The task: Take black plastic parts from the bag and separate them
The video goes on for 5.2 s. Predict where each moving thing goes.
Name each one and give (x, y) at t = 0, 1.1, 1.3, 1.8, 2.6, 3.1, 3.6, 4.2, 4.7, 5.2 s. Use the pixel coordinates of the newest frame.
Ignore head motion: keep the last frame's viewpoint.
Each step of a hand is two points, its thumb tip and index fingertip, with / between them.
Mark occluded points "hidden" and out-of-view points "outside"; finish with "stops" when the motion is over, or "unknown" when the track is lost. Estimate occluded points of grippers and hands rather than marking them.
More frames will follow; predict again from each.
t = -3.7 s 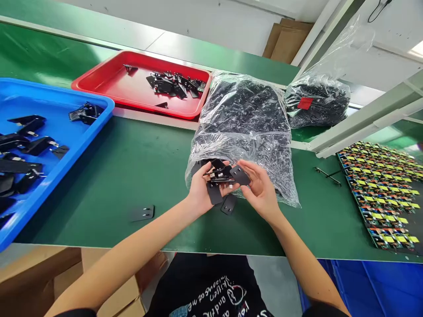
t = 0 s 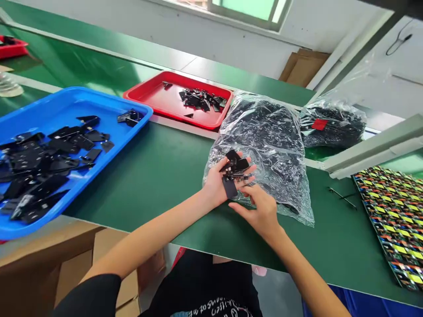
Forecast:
stack of black plastic plates: hidden (235, 191) (238, 193) (282, 184) (250, 199) (252, 203) (257, 205) (262, 208) (257, 209) (252, 210)
left hand: (229, 158)/(241, 154) (227, 165)/(237, 162) (228, 166)/(238, 164) (226, 167)/(237, 165) (228, 167)/(238, 165) (229, 166)/(241, 164) (229, 163)/(246, 160) (229, 167)/(243, 165) (230, 171)/(241, 170) (227, 168)/(241, 165)
right hand: (231, 202)/(240, 195) (243, 194)/(242, 205) (248, 196)/(246, 205) (290, 186)/(282, 183) (239, 197)/(235, 195) (237, 199)/(238, 188) (230, 207)/(233, 194) (261, 195)/(262, 202) (238, 200)/(235, 195) (243, 192)/(246, 204)

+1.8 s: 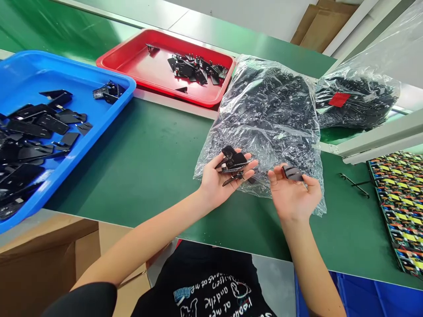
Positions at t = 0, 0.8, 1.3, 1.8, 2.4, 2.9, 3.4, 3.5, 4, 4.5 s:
stack of black plastic plates: (293, 173) (255, 192) (258, 197) (263, 200) (270, 203) (263, 204) (257, 204) (257, 205) (252, 208) (242, 204)
left hand: (226, 154)/(240, 151) (228, 154)/(241, 151) (230, 153)/(245, 150) (230, 150)/(251, 146) (230, 154)/(247, 152) (231, 159)/(245, 157) (228, 155)/(244, 152) (227, 154)/(243, 152) (230, 152)/(247, 151) (231, 154)/(248, 150)
right hand: (302, 176)/(293, 173) (242, 189)/(237, 187) (240, 192)/(241, 179) (231, 202)/(235, 188) (269, 188)/(270, 196) (240, 193)/(238, 187) (247, 184)/(250, 196) (247, 183)/(248, 194) (239, 190)/(243, 194) (243, 185)/(237, 184)

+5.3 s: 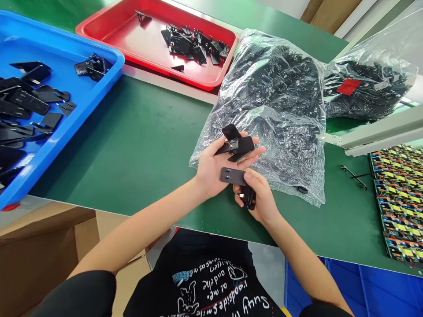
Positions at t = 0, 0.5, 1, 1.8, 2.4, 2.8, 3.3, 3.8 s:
handful of black plastic parts: (237, 144) (238, 145) (236, 145) (238, 147) (241, 149) (237, 144) (234, 142) (221, 145)
stack of black plastic plates: (246, 193) (254, 188) (256, 189) (253, 184) (254, 190) (251, 200) (252, 200) (225, 107)
left hand: (228, 136)/(248, 135) (230, 137)/(251, 137) (229, 136)/(247, 135) (231, 141)/(248, 139) (234, 140)/(256, 137) (231, 137)/(252, 132) (228, 135)/(248, 131) (215, 142)/(225, 141)
right hand: (243, 173)/(241, 185) (261, 174)/(260, 187) (264, 166)/(256, 177) (248, 179)/(250, 190) (241, 183)/(238, 182) (244, 177)/(245, 197) (245, 179)/(245, 195) (201, 81)/(217, 104)

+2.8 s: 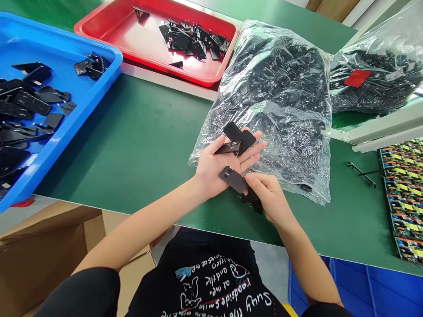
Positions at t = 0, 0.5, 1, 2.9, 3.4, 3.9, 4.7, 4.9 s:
handful of black plastic parts: (237, 141) (233, 139) (221, 143) hidden hidden (241, 163) (248, 167) (248, 167)
stack of black plastic plates: (252, 199) (252, 199) (222, 102) hidden hidden hidden hidden hidden
rounded black plastic plate: hidden hidden hidden hidden hidden (262, 148) (272, 152) (271, 153)
left hand: (230, 134)/(252, 128) (226, 131)/(247, 127) (214, 140)/(224, 138) unknown
right hand: (244, 175)/(246, 195) (245, 177)/(246, 193) (197, 75)/(214, 100) unknown

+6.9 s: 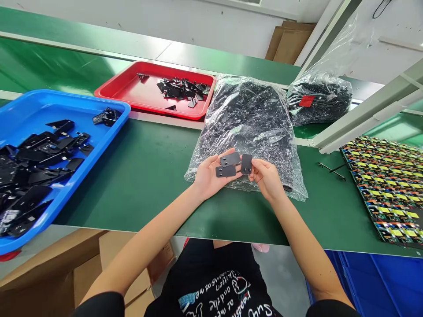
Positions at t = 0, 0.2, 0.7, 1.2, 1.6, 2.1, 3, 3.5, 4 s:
handful of black plastic parts: (228, 165) (228, 166) (229, 170) (229, 170) (229, 170) (232, 174) hidden hidden hidden
rounded black plastic plate: (246, 164) (246, 164) (241, 171) (238, 168) (232, 175) (235, 181) hidden hidden hidden
left hand: (221, 154)/(235, 149) (221, 153)/(235, 149) (223, 156)/(239, 155) (221, 155)/(237, 154) (220, 154)/(237, 153) (225, 156)/(242, 156) (157, 44)/(168, 56) (233, 203)/(239, 182) (74, 151)/(61, 138)
right hand: (251, 160)/(250, 167) (251, 160)/(249, 166) (247, 162)/(244, 163) (247, 163)/(243, 164) (243, 165)/(241, 168) (242, 166)/(244, 174) (254, 159)/(252, 166) unknown

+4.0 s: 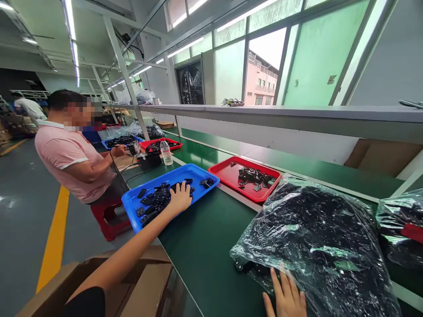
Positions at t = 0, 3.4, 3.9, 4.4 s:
large clear bag of black parts: (317, 247) hidden hidden (306, 242)

